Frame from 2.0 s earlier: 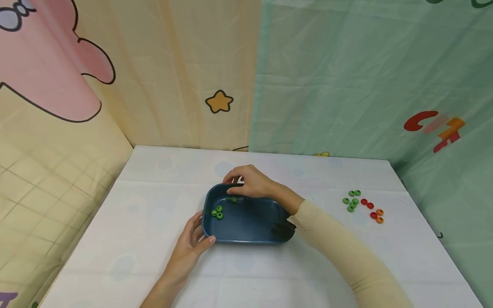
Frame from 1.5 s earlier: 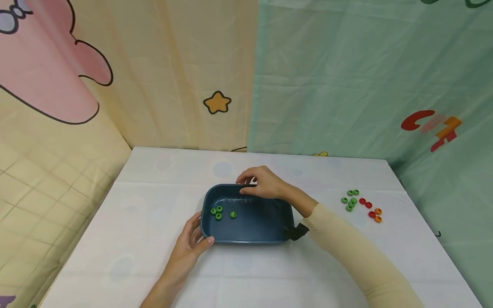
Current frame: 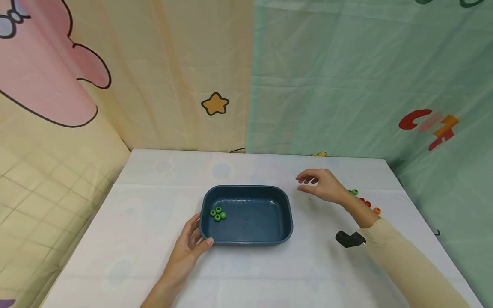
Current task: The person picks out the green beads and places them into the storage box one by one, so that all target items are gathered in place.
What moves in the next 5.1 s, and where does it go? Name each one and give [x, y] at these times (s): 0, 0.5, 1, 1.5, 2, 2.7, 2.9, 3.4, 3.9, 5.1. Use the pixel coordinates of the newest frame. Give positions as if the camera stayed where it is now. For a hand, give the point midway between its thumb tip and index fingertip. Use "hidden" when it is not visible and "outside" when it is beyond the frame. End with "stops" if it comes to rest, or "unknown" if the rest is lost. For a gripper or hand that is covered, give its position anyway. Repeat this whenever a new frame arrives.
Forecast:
green bead: [355, 192] hidden hidden hidden [354, 190] [354, 191] [354, 190] [350, 187] [336, 183] [295, 183]
right hand: [296, 185] [314, 185] [335, 184] [352, 187] [353, 191] [354, 194] [354, 192] [349, 189] [335, 185] [293, 186]

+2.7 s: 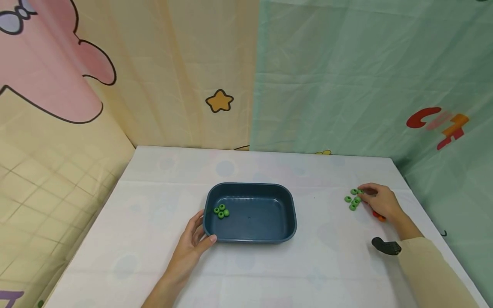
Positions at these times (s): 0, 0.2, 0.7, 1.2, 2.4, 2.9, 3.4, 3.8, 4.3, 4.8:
green bead: [359, 191] [359, 190] [355, 186] [341, 182] [299, 182] [289, 181] [272, 181] [255, 185] [234, 187] [231, 194]
right hand: [359, 193] [359, 192] [354, 188] [339, 184] [297, 184] [287, 184] [269, 184] [252, 187] [231, 188] [223, 187]

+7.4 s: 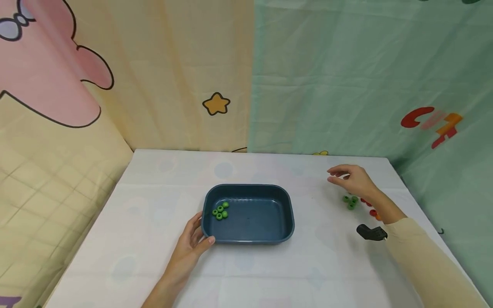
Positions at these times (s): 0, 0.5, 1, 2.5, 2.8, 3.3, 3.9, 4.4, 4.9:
green bead: hidden hidden [351, 191] [326, 181] [319, 178] [304, 177] [273, 179] [240, 185] [227, 188]
right hand: [328, 176] [347, 186] [351, 189] [325, 181] [318, 180] [302, 179] [271, 182] [238, 188] [224, 190]

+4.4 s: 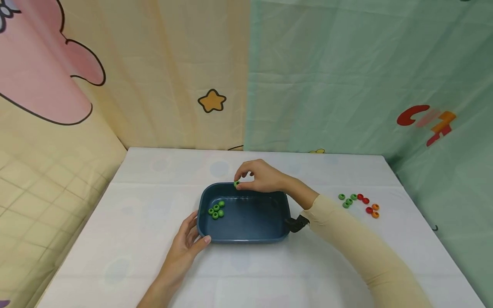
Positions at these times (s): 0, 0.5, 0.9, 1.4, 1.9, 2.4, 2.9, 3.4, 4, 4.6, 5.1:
green bead: [236, 184] [223, 187] [219, 200] stops
right hand: [234, 187] [220, 189] [222, 186] [243, 184] [265, 182] [292, 179] [309, 178] [325, 179] [347, 184] [352, 199] [353, 198]

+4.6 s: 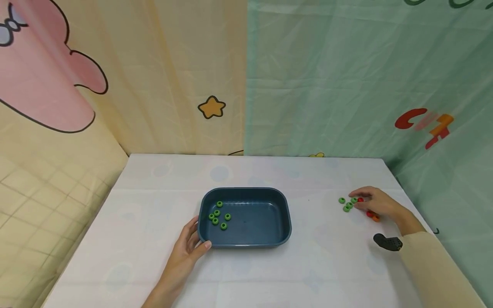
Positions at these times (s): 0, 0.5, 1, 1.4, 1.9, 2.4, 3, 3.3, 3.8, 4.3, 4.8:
green bead: [354, 200] [356, 198] [353, 192] [345, 187] [330, 183] [308, 182] [280, 183] [266, 183] [244, 187] [232, 192] [229, 211]
right hand: [352, 202] [353, 201] [351, 194] [342, 188] [327, 186] [306, 184] [277, 186] [264, 187] [242, 191] [229, 195] [235, 192]

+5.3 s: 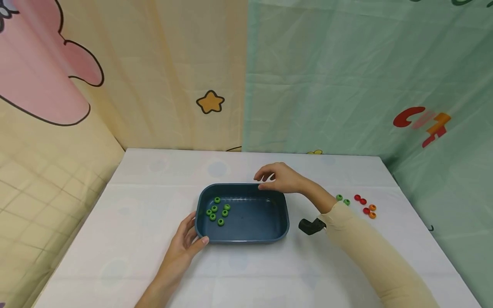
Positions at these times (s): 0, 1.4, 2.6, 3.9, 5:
green bead: [347, 202] [347, 202] [347, 202] [348, 197] [328, 185]
right hand: [255, 185] [305, 184] [345, 191] [347, 199] [326, 188]

